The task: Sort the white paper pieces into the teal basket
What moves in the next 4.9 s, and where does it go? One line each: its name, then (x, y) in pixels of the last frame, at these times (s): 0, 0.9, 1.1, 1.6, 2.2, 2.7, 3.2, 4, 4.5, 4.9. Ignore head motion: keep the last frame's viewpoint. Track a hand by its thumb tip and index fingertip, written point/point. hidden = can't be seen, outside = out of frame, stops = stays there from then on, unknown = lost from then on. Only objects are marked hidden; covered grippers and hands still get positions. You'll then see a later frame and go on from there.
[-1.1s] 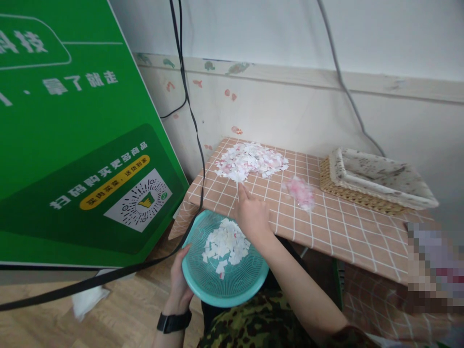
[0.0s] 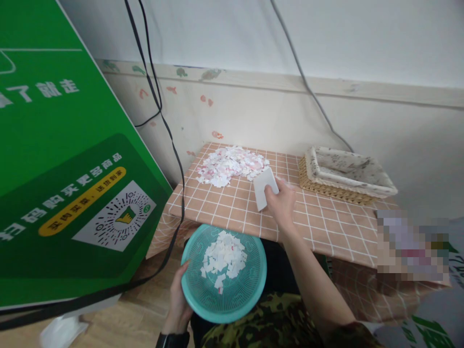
teal plastic basket: (224, 273) (226, 272) (228, 271) (234, 274) (233, 270) (231, 266) (230, 264) (222, 266) (222, 266) (223, 273)
white scraper card: (265, 189) (295, 166) (286, 168) (283, 172) (229, 172) (223, 176) (228, 172) (232, 170) (236, 177) (244, 180)
left hand: (193, 264)/(198, 258) (197, 260)/(200, 257) (199, 256)/(203, 253) (200, 255)/(209, 254) (195, 256)/(204, 254) (197, 255)/(203, 254) (194, 254)/(201, 253) (182, 251)/(189, 250) (181, 250)/(186, 251) (185, 251)/(191, 252)
right hand: (272, 186)/(268, 180) (301, 170)/(298, 164) (295, 173)/(290, 168) (289, 177)/(285, 172) (240, 173)/(233, 172) (234, 173)/(229, 175) (238, 169)/(232, 171) (239, 168)/(235, 170) (245, 172)/(239, 174) (249, 175)/(242, 176)

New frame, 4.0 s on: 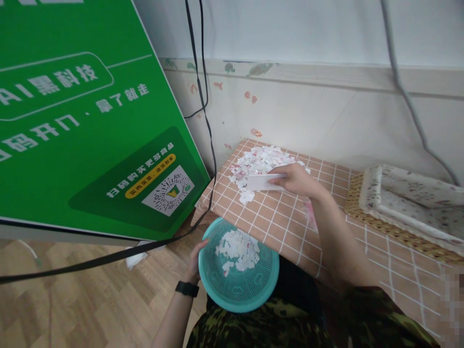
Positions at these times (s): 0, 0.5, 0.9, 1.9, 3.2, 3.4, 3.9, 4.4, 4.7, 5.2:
white scraper card: (264, 182) (266, 189) (274, 193) (285, 215) (284, 210) (276, 214) (279, 218) (265, 231) (264, 215) (262, 197)
left hand: (209, 240)/(213, 241) (208, 240)/(212, 242) (211, 242)/(215, 244) (215, 244)/(222, 245) (212, 239)/(218, 239) (213, 239)/(219, 238) (212, 239)/(216, 240) stops
right hand: (271, 182)/(266, 182) (277, 186)/(270, 185) (281, 190)/(273, 189) (294, 216)/(292, 209) (292, 210)/(291, 201) (285, 213)/(283, 203) (287, 217)/(286, 203) (275, 228)/(270, 214) (273, 215)/(269, 202) (272, 200)/(267, 188)

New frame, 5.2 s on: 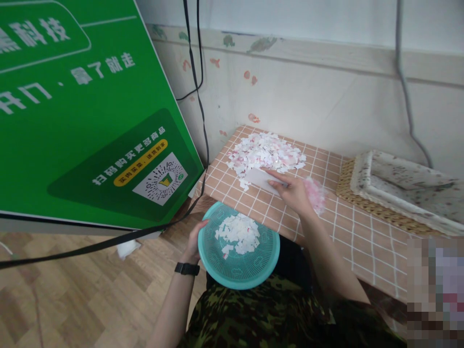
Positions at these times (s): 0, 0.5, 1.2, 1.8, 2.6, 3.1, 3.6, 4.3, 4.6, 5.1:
white scraper card: (263, 181) (268, 188) (275, 190) (270, 188) (268, 193) (264, 186) (264, 192) (258, 194) stops
right hand: (273, 182)/(268, 171) (276, 187)/(270, 176) (284, 188)/(277, 177) (281, 191)/(274, 181) (280, 194)/(273, 184) (274, 188)/(265, 178) (275, 194)/(267, 184) (271, 196)/(261, 187) (269, 197)/(260, 187) (267, 195)/(255, 186)

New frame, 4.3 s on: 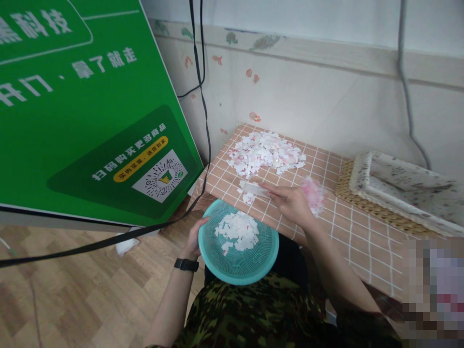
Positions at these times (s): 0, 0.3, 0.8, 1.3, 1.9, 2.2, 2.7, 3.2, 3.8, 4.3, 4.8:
white scraper card: (257, 191) (257, 193) (255, 192) (256, 193) (254, 187) (259, 201) (266, 196) (267, 197) (275, 204) (267, 204) (283, 191)
right hand: (271, 194)/(261, 184) (269, 195)/(260, 185) (267, 193)/(255, 183) (269, 193)/(257, 185) (270, 191)/(258, 182) (273, 204)/(259, 199) (282, 202)/(274, 194) (281, 205)/(274, 193) (283, 202)/(283, 189) (276, 202)/(275, 189) (291, 189)/(293, 177)

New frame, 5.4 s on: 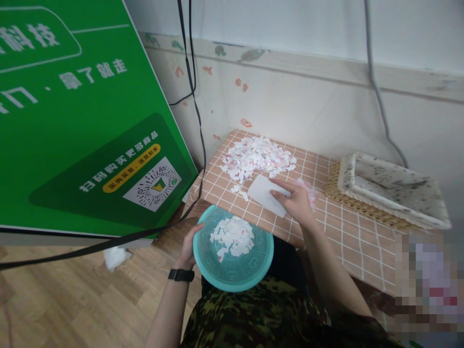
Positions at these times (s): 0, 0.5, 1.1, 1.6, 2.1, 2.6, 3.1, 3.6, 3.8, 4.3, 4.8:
white scraper card: (268, 194) (263, 194) (260, 195) (254, 207) (250, 190) (256, 187) (249, 188) (251, 190) (251, 193) (249, 189) (247, 187)
right hand: (274, 190)/(272, 179) (270, 192)/(268, 181) (266, 193)/(265, 182) (263, 202)/(259, 191) (258, 186)/(256, 174) (262, 184)/(260, 172) (256, 184)/(253, 172) (257, 187)/(253, 175) (258, 190)/(253, 177) (256, 188)/(251, 175) (257, 187)/(245, 179)

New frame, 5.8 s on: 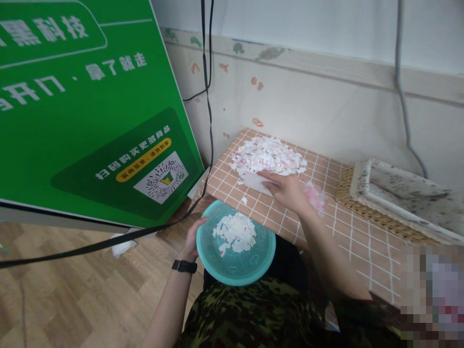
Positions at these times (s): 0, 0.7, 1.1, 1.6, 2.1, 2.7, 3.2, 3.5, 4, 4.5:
teal plastic basket: (236, 243) (229, 239) stops
white scraper card: (258, 184) (253, 181) (251, 180) (251, 179) (243, 191) (255, 203) (241, 192) (241, 202) (271, 181) (268, 179)
left hand: (208, 220)/(211, 220) (201, 220)/(206, 220) stops
right hand: (268, 183)/(259, 173) (260, 180)/(253, 170) (258, 179)/(251, 169) (257, 180)/(250, 169) (254, 190)/(247, 183) (264, 212)/(256, 203) (252, 202)/(245, 191) (255, 208)/(247, 200) (281, 186)/(276, 180) (279, 182)/(273, 175)

